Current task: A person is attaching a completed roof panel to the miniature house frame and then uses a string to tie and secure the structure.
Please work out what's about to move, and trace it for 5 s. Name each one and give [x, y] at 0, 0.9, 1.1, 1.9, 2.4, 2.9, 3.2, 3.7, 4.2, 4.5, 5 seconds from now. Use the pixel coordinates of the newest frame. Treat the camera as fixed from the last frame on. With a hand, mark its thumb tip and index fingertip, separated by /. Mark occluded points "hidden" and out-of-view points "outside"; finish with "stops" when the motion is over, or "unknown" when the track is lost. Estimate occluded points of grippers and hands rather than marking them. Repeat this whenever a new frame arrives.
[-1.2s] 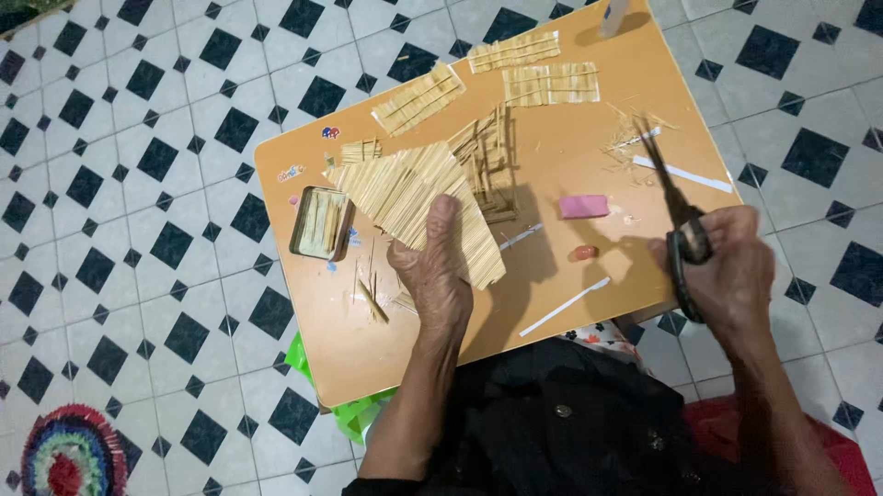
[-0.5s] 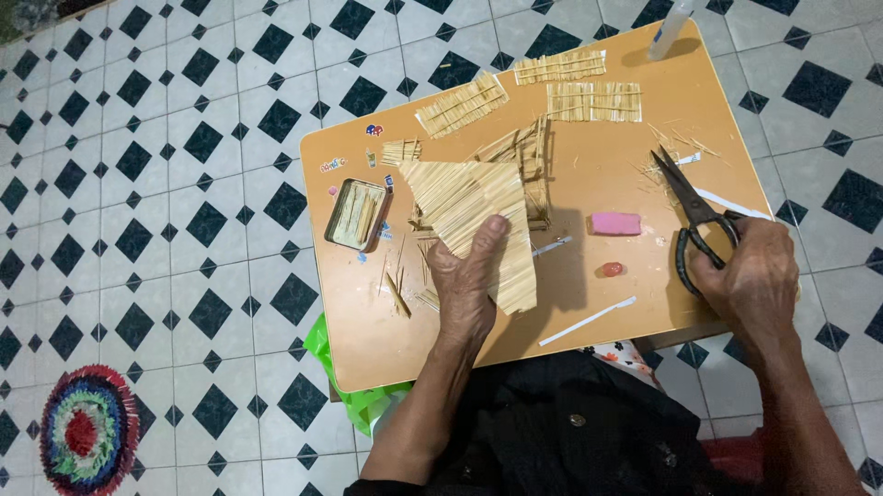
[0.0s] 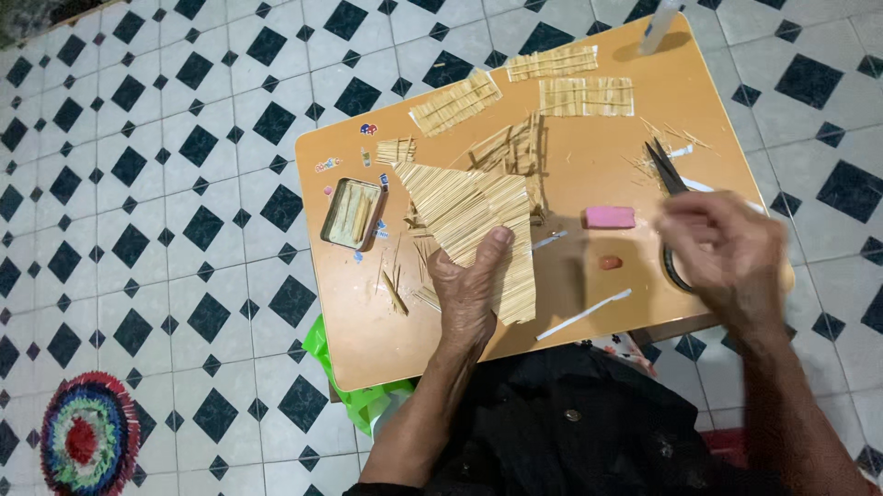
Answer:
large angular bamboo-stick roof panel: [477, 220] [488, 235] [489, 234] [485, 240] [489, 245] [487, 241] [491, 250] [513, 263] [500, 218] [482, 172] [467, 171]
left hand: [504, 229]/[481, 238] [503, 246]/[500, 242] [516, 252]/[512, 250] [513, 245]/[498, 239] [519, 251]/[508, 246] [510, 257]/[501, 247] [478, 256]/[478, 242] [506, 262]/[507, 249] [495, 208]/[494, 188] [483, 156]/[485, 138] [461, 154]/[468, 135]
right hand: [659, 225]/[663, 211] [528, 229]/[538, 239] [526, 232]/[538, 240] [525, 242]/[535, 246] [525, 250]/[536, 260] [522, 251]/[534, 259] [525, 258]/[536, 262] [546, 241]/[537, 240] [528, 194]/[524, 205] [521, 145]/[518, 158] [507, 158]/[502, 164]

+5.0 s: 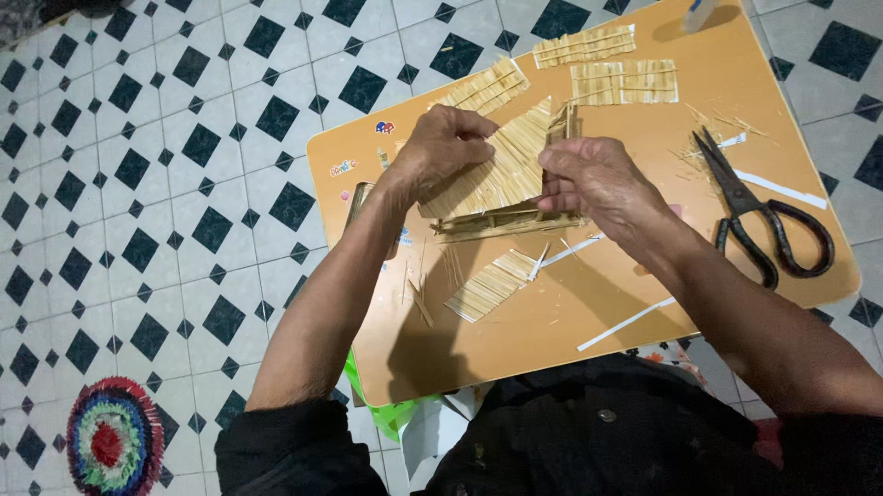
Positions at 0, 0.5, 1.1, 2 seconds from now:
right hand: [543, 158]/[536, 164] [539, 159]/[536, 167] [539, 162]/[542, 179] [540, 165]/[541, 183]

